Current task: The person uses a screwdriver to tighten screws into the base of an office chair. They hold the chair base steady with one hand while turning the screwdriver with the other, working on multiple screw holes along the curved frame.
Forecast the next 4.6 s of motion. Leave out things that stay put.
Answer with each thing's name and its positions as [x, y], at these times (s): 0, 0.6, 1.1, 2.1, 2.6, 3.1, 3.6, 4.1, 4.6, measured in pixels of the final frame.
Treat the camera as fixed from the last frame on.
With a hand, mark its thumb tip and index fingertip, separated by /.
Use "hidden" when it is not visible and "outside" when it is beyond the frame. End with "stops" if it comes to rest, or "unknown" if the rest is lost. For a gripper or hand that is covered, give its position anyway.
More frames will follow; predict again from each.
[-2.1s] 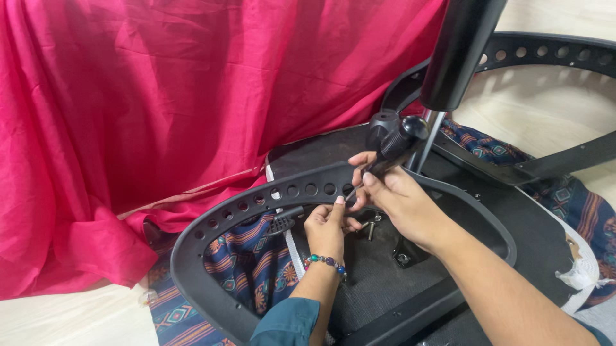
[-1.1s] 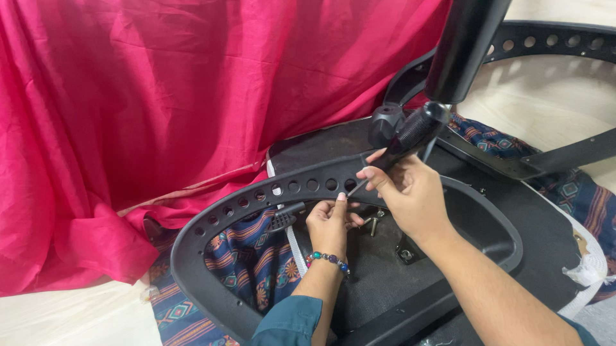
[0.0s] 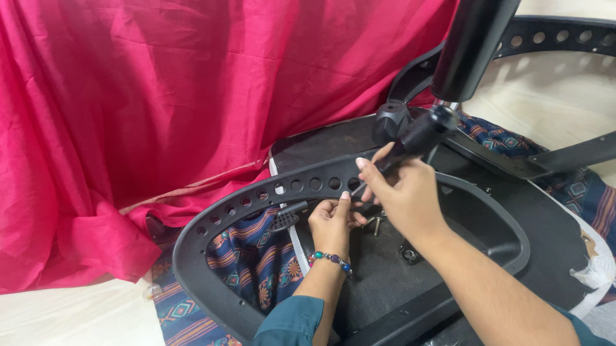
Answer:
black-handled screwdriver: [409, 146] [401, 134] [397, 132] [381, 143] [389, 157] [389, 131] [402, 154] [385, 137] [411, 153]
right hand: [362, 166]/[369, 168] [365, 163]/[367, 161] [383, 147]/[365, 152] [367, 168]/[350, 162] [352, 176]/[362, 179] [374, 155]/[356, 151] [362, 172]/[372, 175] [368, 166]/[352, 155] [368, 173]/[379, 170]

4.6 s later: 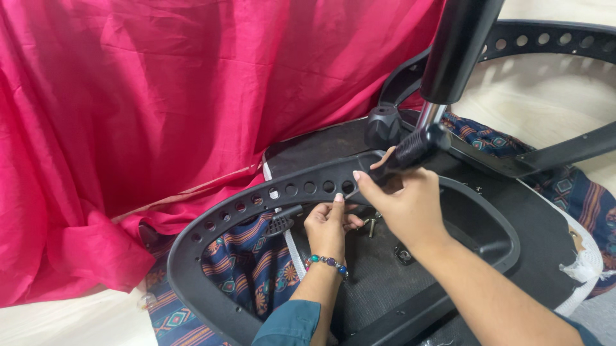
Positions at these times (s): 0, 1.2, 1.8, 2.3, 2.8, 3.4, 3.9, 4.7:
black-handled screwdriver: [402, 157] [395, 158] [386, 150] [396, 134] [378, 134] [405, 171] [395, 190] [389, 165]
right hand: [360, 177]/[371, 173] [351, 172]/[358, 174] [359, 179]/[357, 169] [364, 148]/[362, 139] [360, 169]/[355, 157] [357, 184]/[359, 185] [362, 194]/[360, 186] [346, 183]/[354, 187]

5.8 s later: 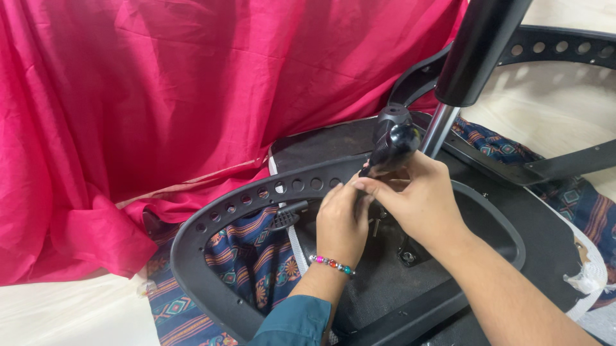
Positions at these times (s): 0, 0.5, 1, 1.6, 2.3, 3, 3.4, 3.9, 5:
black-handled screwdriver: [387, 156] [392, 166] [394, 161] [398, 149] [388, 159] [410, 147] [426, 151] [382, 187] [405, 144]
left hand: [366, 195]/[363, 183] [359, 194]/[363, 185] [362, 191]/[359, 192] [362, 195]/[353, 185] [337, 190]/[348, 200] [336, 191]/[346, 200] [326, 188]/[346, 200] [331, 187]/[351, 198] [332, 187]/[347, 202]
right hand: [361, 183]/[371, 170] [369, 198]/[358, 182] [354, 184]/[366, 168] [361, 178]/[379, 168] [356, 184]/[358, 172] [378, 170]/[375, 162] [386, 176]/[387, 159] [346, 187]/[353, 191] [358, 160]/[365, 157]

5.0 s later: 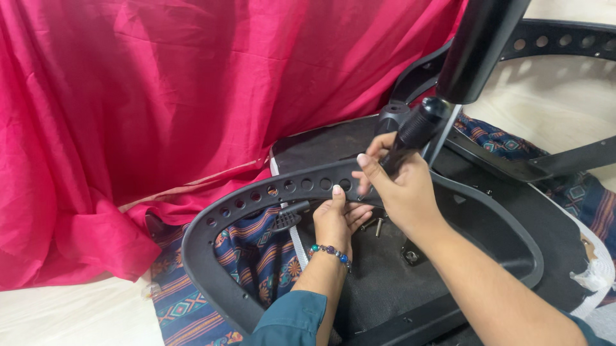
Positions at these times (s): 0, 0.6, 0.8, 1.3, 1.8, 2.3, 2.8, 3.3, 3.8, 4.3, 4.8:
black-handled screwdriver: [407, 140] [400, 172] [417, 139] [369, 151] [400, 165] [439, 201] [412, 242] [422, 245] [454, 205] [439, 192] [444, 188]
left hand: [335, 186]/[350, 200] [335, 184]/[353, 199] [335, 185]/[350, 201] [336, 185]/[355, 200] [335, 184]/[355, 199] [358, 193]/[359, 197] [347, 188]/[359, 202] [347, 189]/[359, 202] [342, 186]/[355, 201] stops
right hand: [361, 158]/[367, 155] [360, 182]/[369, 180] [372, 158]/[378, 160] [355, 184]/[357, 166] [376, 189]/[379, 192] [395, 217]/[411, 198] [378, 233]/[384, 220] [385, 234]/[390, 202] [413, 202]/[412, 189] [397, 197]/[400, 184] [397, 192]/[400, 182]

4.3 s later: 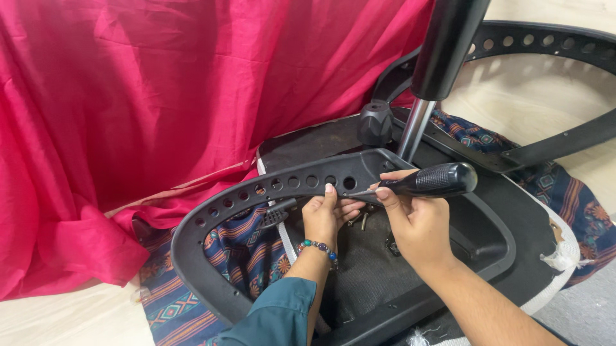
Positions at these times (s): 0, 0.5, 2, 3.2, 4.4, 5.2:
black-handled screwdriver: [419, 184] [423, 180] [358, 160] [355, 139] [335, 208] [427, 217]
left hand: [327, 184]/[345, 197] [328, 184]/[344, 198] [332, 188]/[342, 202] [333, 186]/[349, 200] [336, 186]/[346, 199] [348, 191]/[353, 195]
right hand: [380, 190]/[383, 178] [381, 186]/[383, 176] [338, 176]/[333, 183] [352, 161]/[338, 138] [352, 215]/[354, 194] [385, 202]/[383, 187]

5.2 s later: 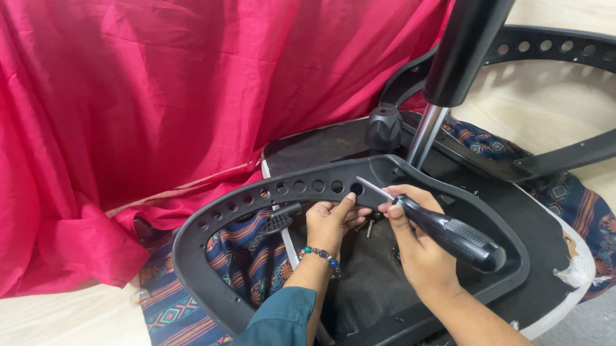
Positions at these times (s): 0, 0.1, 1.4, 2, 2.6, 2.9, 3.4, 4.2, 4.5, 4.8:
black-handled screwdriver: [433, 225] [432, 223] [426, 224] [401, 207] [399, 157] [382, 176] [383, 160] [388, 161] [396, 153] [400, 146]
left hand: [351, 195]/[356, 200] [350, 195]/[356, 200] [335, 188]/[353, 204] stops
right hand: [390, 209]/[388, 192] [393, 208]/[391, 194] [379, 213]/[382, 205] [361, 209]/[366, 197] [374, 191]/[361, 175] [352, 203]/[360, 186] [351, 178]/[350, 182] [356, 186]/[365, 177] [358, 176]/[364, 172] [375, 164]/[362, 164]

